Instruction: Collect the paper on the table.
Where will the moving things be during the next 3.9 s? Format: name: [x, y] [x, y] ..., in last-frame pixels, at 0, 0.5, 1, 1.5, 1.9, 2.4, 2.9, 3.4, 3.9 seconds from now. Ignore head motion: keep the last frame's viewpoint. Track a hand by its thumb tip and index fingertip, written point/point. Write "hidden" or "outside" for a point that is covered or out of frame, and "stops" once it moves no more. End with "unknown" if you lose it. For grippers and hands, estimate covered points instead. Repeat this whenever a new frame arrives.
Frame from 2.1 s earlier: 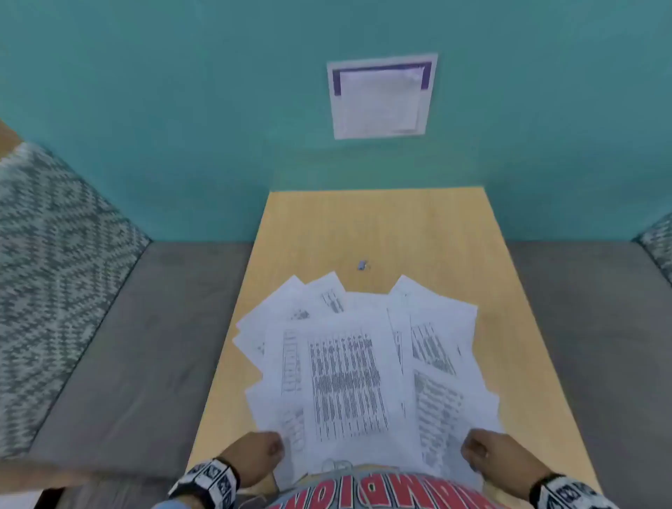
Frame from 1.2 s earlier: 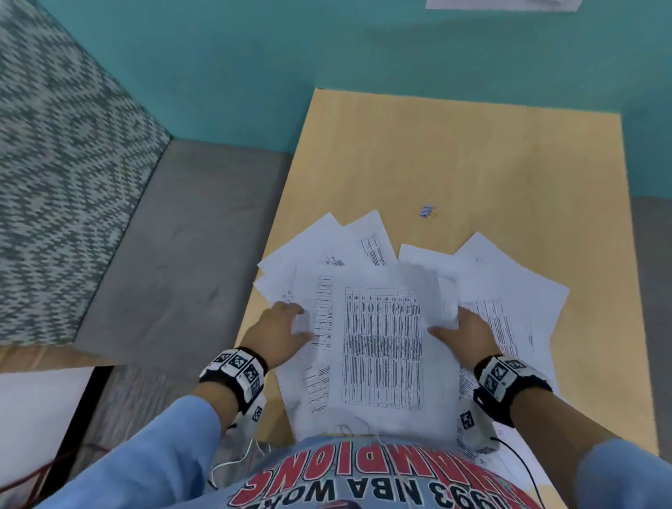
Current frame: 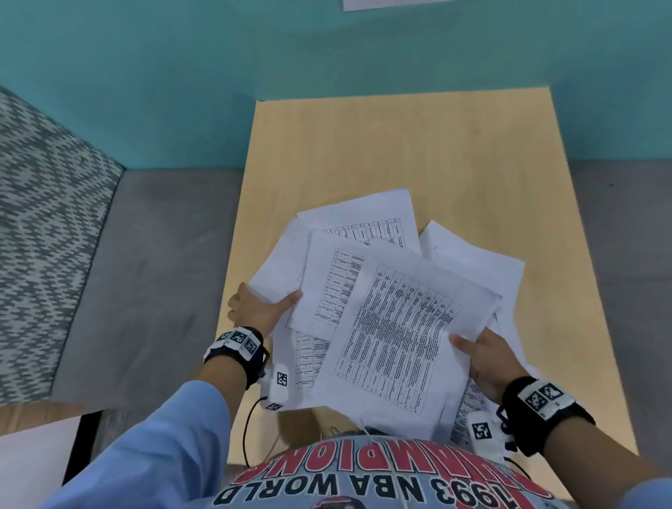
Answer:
bunch of printed white sheets: [378, 325] [381, 313] [379, 293] [391, 319] [406, 329] [409, 338] [424, 331] [428, 331] [419, 323]
left hand: [301, 293]/[242, 285] [302, 304]/[303, 299] [311, 307]/[298, 294] [329, 294]/[340, 272] [341, 312]/[343, 289] [329, 324]/[342, 322] [352, 314]/[351, 293] [351, 305]/[350, 284] [322, 293]/[320, 271]
right hand: [453, 337]/[449, 324] [462, 338]/[455, 319] [501, 336]/[504, 331] [508, 360]/[497, 357] [500, 370]/[491, 346] [505, 364]/[488, 344] [512, 360]/[509, 349] [515, 347]/[512, 317] [540, 331]/[533, 318]

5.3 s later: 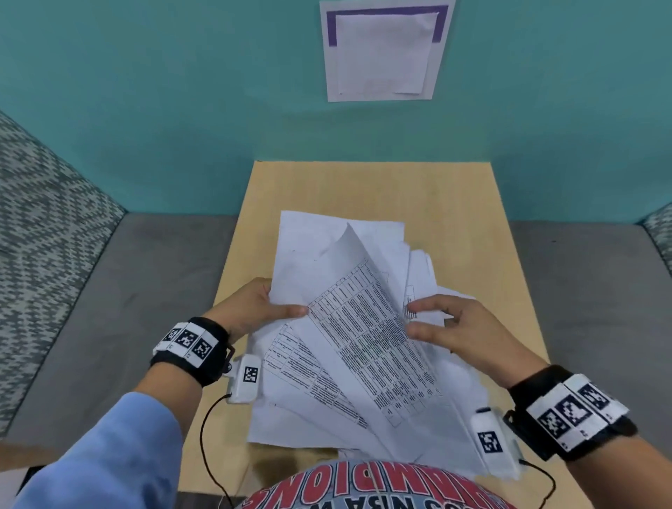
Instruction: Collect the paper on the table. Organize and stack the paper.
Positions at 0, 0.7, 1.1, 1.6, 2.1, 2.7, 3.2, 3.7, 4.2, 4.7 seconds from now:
bunch of printed white sheets: [362, 338] [369, 346] [373, 345] [420, 298] [387, 305] [387, 285] [380, 312] [402, 271] [405, 313] [398, 324]
left hand: [305, 309]/[309, 297] [302, 306]/[311, 306] [286, 282]/[302, 286] [263, 284]/[276, 283] [319, 282]/[330, 277] [313, 271]/[327, 266] [301, 266]/[332, 279] [348, 298]/[344, 283] [357, 313]/[347, 294] [359, 323]/[353, 306]
right hand: [413, 329]/[407, 309] [407, 342]/[416, 345] [419, 346]/[424, 341] [501, 299]/[494, 274] [443, 311]/[435, 289] [443, 277]/[440, 254] [422, 305]/[420, 285] [435, 311]/[454, 328] [434, 326]/[439, 321] [421, 330]/[426, 322]

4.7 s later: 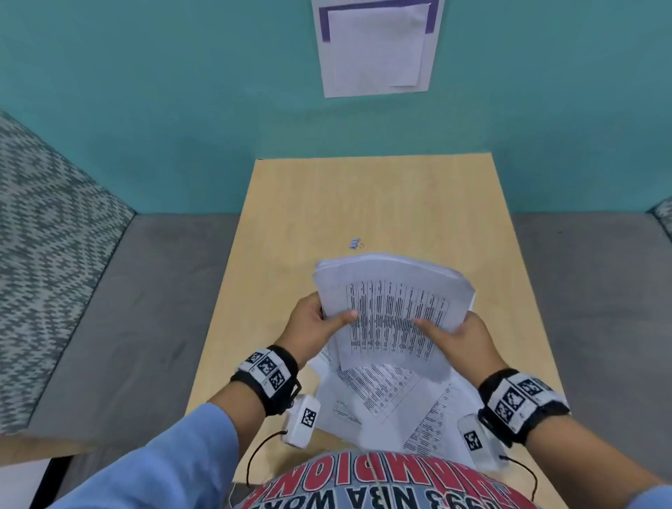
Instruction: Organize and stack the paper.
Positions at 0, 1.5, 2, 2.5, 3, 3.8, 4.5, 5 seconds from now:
bunch of printed white sheets: [392, 313] [377, 306] [389, 315] [397, 307] [381, 337] [225, 316] [282, 319] [288, 318]
second bunch of printed white sheets: [386, 397] [386, 397] [386, 397] hidden hidden [348, 378] [401, 379] [417, 379]
left hand: [353, 313]/[348, 296] [317, 323]/[322, 321] [321, 311]/[323, 313] [354, 291]/[350, 258] [346, 350]/[342, 330] [209, 327]/[208, 317] [262, 326]/[262, 320] [269, 325]/[267, 320]
right hand: [414, 318]/[420, 311] [439, 331]/[433, 321] [455, 326]/[457, 318] [424, 309]/[428, 322] [410, 336]/[408, 330] [363, 378]/[385, 339] [424, 390]/[464, 364] [459, 368]/[465, 368]

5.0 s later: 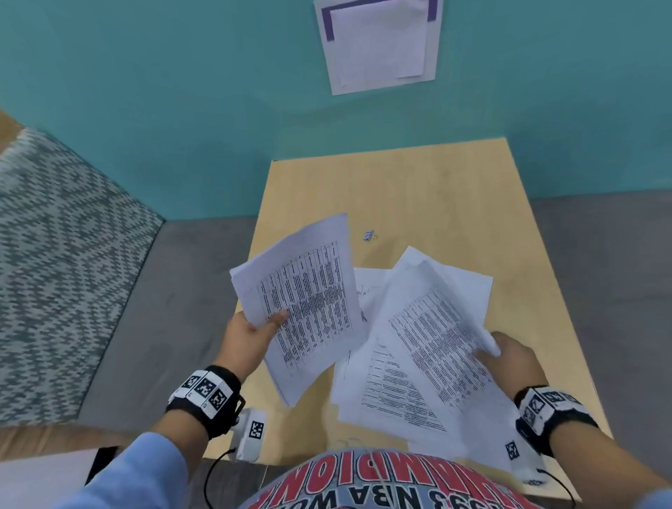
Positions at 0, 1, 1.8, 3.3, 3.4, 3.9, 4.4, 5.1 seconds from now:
bunch of printed white sheets: [302, 304] [287, 304] [286, 302] [391, 305] [399, 298] [439, 264] [419, 299] [409, 298]
second bunch of printed white sheets: [433, 362] [438, 383] [437, 381] hidden hidden hidden hidden hidden
left hand: [285, 311]/[282, 306] [271, 314]/[268, 310] [268, 308]/[266, 304] [336, 290]/[341, 278] [280, 292]/[346, 271] [368, 291]/[370, 278] [372, 306]/[366, 287] [385, 295]/[389, 234]
right hand: [476, 352]/[482, 352] [472, 365]/[475, 362] [469, 375]/[471, 367] [452, 304]/[435, 291] [464, 302]/[448, 286] [479, 298]/[478, 283] [455, 310]/[458, 311] [440, 299]/[434, 302]

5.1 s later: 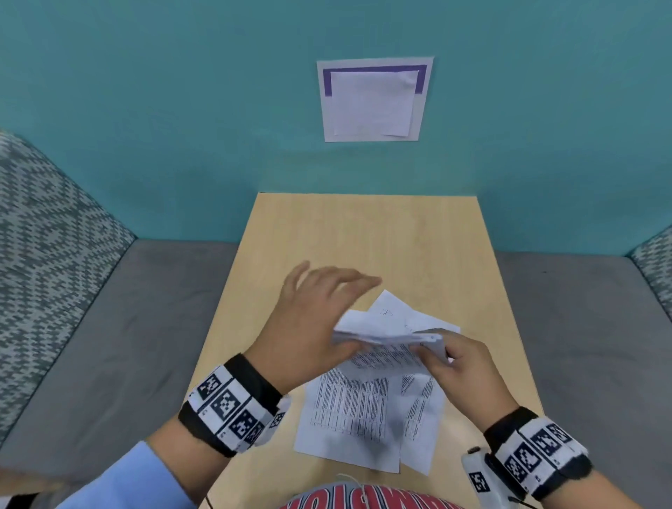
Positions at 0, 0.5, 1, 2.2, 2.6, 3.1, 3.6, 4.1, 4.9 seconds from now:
bunch of printed white sheets: [388, 348] [389, 341] [382, 351] [377, 335] [370, 355] [284, 361] [271, 366] [284, 371] [264, 378]
small bunch of printed white sheets: [373, 397] [373, 397] [373, 397] [373, 397] [373, 397] [380, 362] [365, 368] [378, 376] [372, 373]
left hand: [367, 344]/[375, 286] [323, 318]/[327, 306] [316, 361]/[325, 358] [329, 326]/[328, 299] [330, 353]/[332, 337] [267, 346]/[255, 356] [252, 357]/[247, 364] [266, 362]/[244, 374] [244, 371]/[241, 372]
right hand: [417, 350]/[411, 353] [487, 347]/[490, 338] [439, 369]/[430, 359] [406, 333]/[403, 330] [397, 351]/[391, 349] [377, 358]/[408, 380] [388, 377]/[416, 379] [402, 387]/[415, 392] [406, 375]/[413, 365]

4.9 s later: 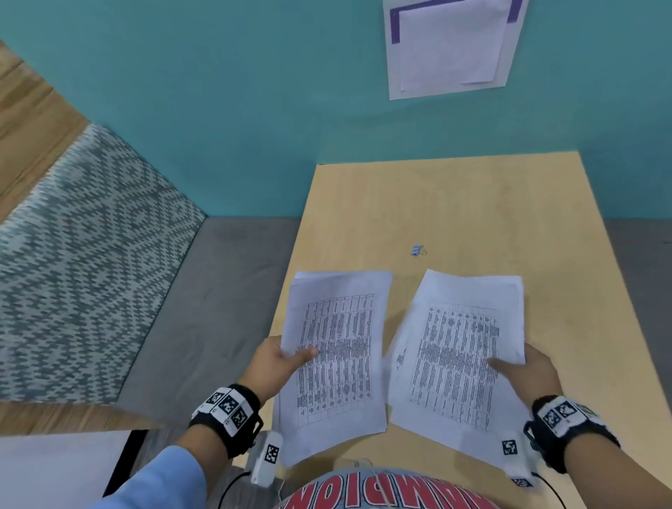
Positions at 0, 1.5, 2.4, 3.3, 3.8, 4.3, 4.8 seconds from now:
bunch of printed white sheets: [336, 357] [485, 317] [491, 317] [462, 331] [475, 328] [474, 325] [452, 318]
left hand: [316, 350]/[313, 349] [428, 319]/[426, 300] [397, 296]/[397, 300] [394, 334]/[393, 320] [423, 304]/[445, 303] [404, 312]/[401, 306] [421, 306]/[424, 305]
right hand: [490, 363]/[498, 351] [529, 329]/[531, 316] [595, 325]/[589, 298] [530, 358]/[527, 341] [492, 352]/[492, 290] [518, 318]/[513, 309] [478, 321]/[474, 311]

